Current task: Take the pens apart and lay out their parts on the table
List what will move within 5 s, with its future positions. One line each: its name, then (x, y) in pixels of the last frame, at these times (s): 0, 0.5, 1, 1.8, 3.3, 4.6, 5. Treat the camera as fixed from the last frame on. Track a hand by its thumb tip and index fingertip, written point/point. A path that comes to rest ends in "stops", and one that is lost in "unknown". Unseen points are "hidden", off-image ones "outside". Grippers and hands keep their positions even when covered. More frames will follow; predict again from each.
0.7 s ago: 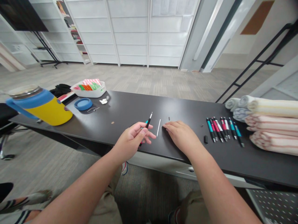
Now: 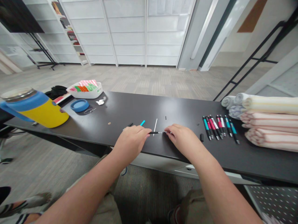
pink pen barrel with white refill: (146, 133) (147, 128) (151, 128) (150, 129) hidden (158, 138) (158, 140)
black pen grip with silver tip: (154, 133) (156, 131) (159, 130) (159, 130) hidden (166, 137) (167, 136)
left hand: (147, 136)/(151, 133) (147, 132)/(152, 128) (149, 132)/(155, 128) (148, 131)/(154, 128) (160, 139)/(158, 140) (164, 139)/(165, 142) (169, 139)/(171, 138)
right hand: (169, 132)/(165, 133) (174, 135)/(172, 137) (170, 135)/(168, 134) (170, 135)/(168, 135) (167, 140)/(166, 142) (170, 137)/(170, 137) (174, 137)/(172, 137)

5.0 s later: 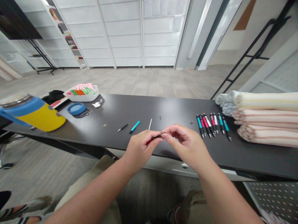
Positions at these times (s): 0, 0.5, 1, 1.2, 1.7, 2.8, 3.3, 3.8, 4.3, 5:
black pen grip with silver tip: (158, 136) (158, 137) (156, 136) (156, 135) (152, 132) (159, 139) (161, 138) stops
left hand: (160, 139)/(163, 137) (161, 141)/(157, 137) (159, 140)/(157, 137) (158, 139)/(157, 136) (151, 136)/(153, 134) (157, 144)/(152, 143) (157, 143)/(152, 141) stops
right hand: (164, 136)/(162, 136) (163, 136)/(162, 137) (166, 132)/(165, 134) (167, 130)/(166, 131) (167, 133)/(166, 134) (159, 141)/(159, 141) stops

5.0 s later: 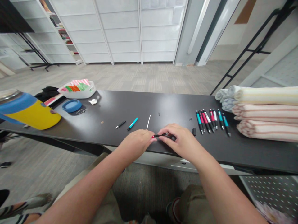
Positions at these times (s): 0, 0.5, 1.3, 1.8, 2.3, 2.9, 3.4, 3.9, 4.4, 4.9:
black pen grip with silver tip: (160, 135) (161, 134) (172, 128) (171, 129) (172, 129) (171, 129) (171, 130) (171, 130) (170, 130) (167, 135)
small metal pen spring: hidden hidden (164, 130) (163, 129) (163, 130) (163, 130) (163, 131) (163, 131) (163, 132) (160, 135)
left hand: (155, 140)/(153, 138) (153, 138)/(152, 139) (148, 135)/(145, 140) (148, 135)/(146, 138) (148, 135)/(146, 138) (148, 136)/(147, 138) (149, 137)/(147, 139) (148, 137)/(147, 139) (148, 138)/(147, 140) (150, 139)/(149, 140)
right hand: (160, 138)/(158, 136) (165, 135)/(163, 134) (170, 130)/(169, 128) (167, 130)/(167, 131) (167, 131)/(167, 132) (167, 131)/(167, 132) (167, 132)/(166, 133) (167, 132)/(166, 133) (166, 133)/(165, 133) (162, 136)/(161, 137)

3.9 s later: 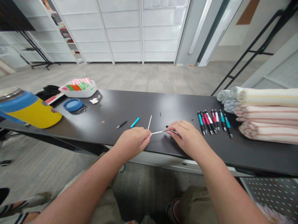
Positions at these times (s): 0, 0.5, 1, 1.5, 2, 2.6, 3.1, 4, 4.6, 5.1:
black pen grip with silver tip: (172, 130) (172, 131) (168, 136) (172, 128) (169, 129) (168, 130) (162, 134) (161, 135) (167, 131) (162, 135)
left hand: (149, 137)/(148, 139) (150, 138)/(148, 140) (151, 140)/(151, 140) (150, 137)/(149, 138) (149, 136)/(149, 138) (149, 136)/(148, 137) (151, 138)/(151, 138) (154, 138)/(153, 137) (151, 136)/(149, 137) (154, 139)/(155, 138)
right hand: (169, 132)/(168, 133) (167, 134)/(166, 134) (163, 137)/(163, 137) (172, 129)/(171, 126) (170, 130)/(169, 130) (169, 131)/(167, 132) (164, 135)/(162, 135) (161, 137)/(160, 135) (169, 133)/(168, 132) (163, 137)/(161, 136)

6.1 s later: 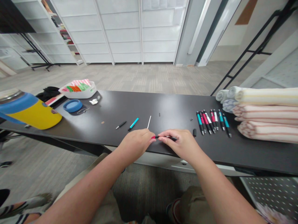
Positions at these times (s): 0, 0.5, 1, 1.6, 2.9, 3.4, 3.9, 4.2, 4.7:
right hand: (161, 138)/(159, 138) (161, 137)/(158, 138) (161, 137)/(159, 138) (160, 141)/(157, 139) (159, 138)/(161, 149) (161, 136)/(161, 142) (160, 137)/(161, 144) (160, 136)/(161, 144) (161, 136)/(159, 137)

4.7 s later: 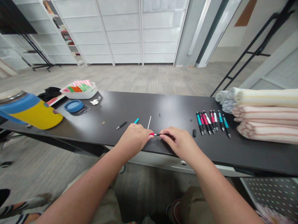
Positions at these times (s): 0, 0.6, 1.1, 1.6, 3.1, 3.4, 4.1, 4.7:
black pen grip with silver tip: (162, 134) (166, 133) (170, 132) (169, 138) (171, 137) (170, 139) stops
right hand: (161, 136)/(160, 137) (165, 135)/(163, 134) (167, 133)/(167, 133) (161, 138)/(159, 136) (162, 137)/(162, 139) stops

